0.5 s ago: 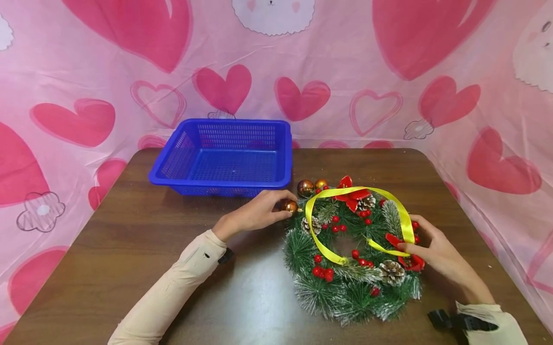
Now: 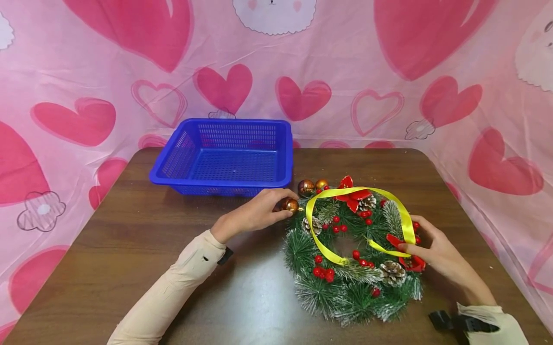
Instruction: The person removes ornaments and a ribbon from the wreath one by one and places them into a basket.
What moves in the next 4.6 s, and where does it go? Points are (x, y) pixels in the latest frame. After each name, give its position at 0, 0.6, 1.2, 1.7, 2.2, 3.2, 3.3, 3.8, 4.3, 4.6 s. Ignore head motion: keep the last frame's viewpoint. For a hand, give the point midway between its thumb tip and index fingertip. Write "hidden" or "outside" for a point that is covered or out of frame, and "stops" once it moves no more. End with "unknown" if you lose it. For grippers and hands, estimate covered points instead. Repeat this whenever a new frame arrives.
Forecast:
shiny copper ball ornament: (291, 206) (291, 205) (287, 201) (287, 198) (281, 192) (270, 181) (268, 179) (260, 172) (251, 167) (246, 168)
left hand: (296, 207) (296, 207) (293, 202) (290, 199) (286, 191) (273, 182) (271, 180) (263, 173) (253, 166) (248, 167)

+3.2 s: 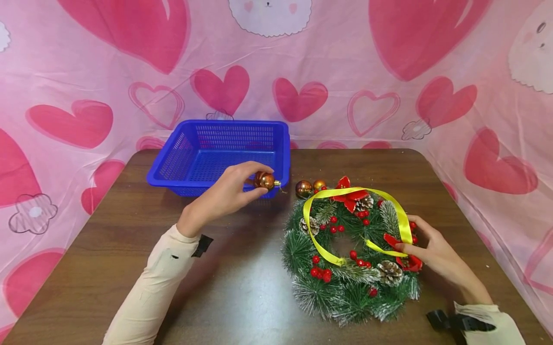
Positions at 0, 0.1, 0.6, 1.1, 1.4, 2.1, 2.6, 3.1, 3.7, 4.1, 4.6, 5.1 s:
shiny copper ball ornament: (266, 181) (264, 179) (257, 172) (248, 167) (243, 168) (263, 179) stops
left hand: (270, 182) (268, 180) (260, 173) (250, 167) (246, 168) (242, 168) (250, 169) (274, 181) (298, 204) (305, 195) (310, 189) (304, 197)

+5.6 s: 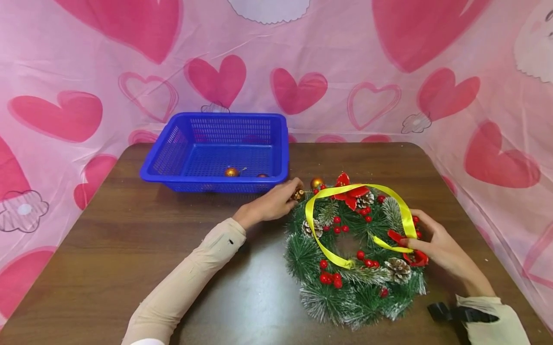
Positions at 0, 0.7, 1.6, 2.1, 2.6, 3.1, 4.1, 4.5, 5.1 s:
shiny copper ball ornament: (298, 195) (299, 198) (302, 195) (303, 192) (302, 190) (302, 189) (302, 187) (300, 185) (295, 179)
left hand: (301, 196) (304, 201) (308, 201) (308, 194) (307, 192) (306, 191) (306, 190) (306, 187) (301, 180)

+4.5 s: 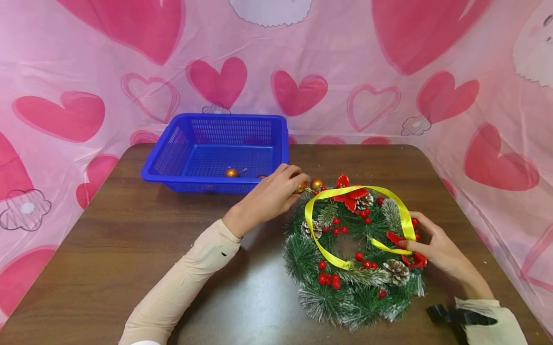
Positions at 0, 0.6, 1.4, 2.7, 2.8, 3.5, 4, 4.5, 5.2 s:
shiny copper ball ornament: (300, 186) (295, 180) (283, 168) (263, 153) (261, 152) (253, 149) (251, 152) (249, 156) (247, 161)
left hand: (306, 188) (300, 181) (289, 169) (268, 152) (267, 152) (259, 149) (255, 152) (253, 157) (252, 161)

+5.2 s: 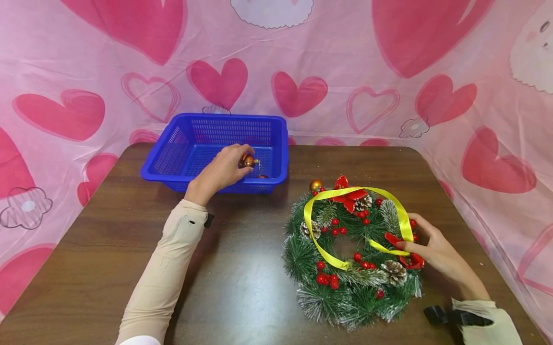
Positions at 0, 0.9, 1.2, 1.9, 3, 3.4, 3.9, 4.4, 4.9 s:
shiny copper ball ornament: (247, 161) (255, 170) stops
left hand: (252, 162) (257, 160) (268, 161) (307, 182) (319, 187) (316, 191) stops

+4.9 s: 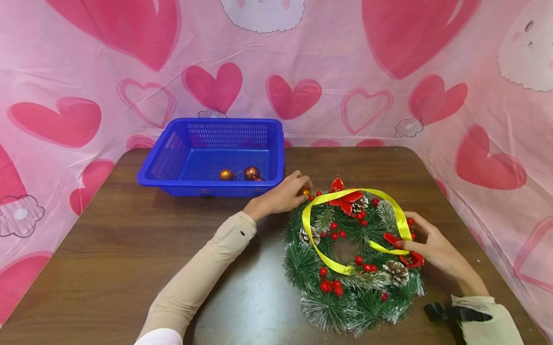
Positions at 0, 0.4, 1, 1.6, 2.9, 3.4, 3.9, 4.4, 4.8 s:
small gold ball ornament: (306, 193) (309, 187) (308, 184) (312, 178) (310, 173) (306, 178) (308, 179) (315, 176) (311, 173)
left hand: (311, 194) (314, 188) (310, 178) (315, 180) (316, 175) (314, 181) (317, 184) (323, 179) (319, 175)

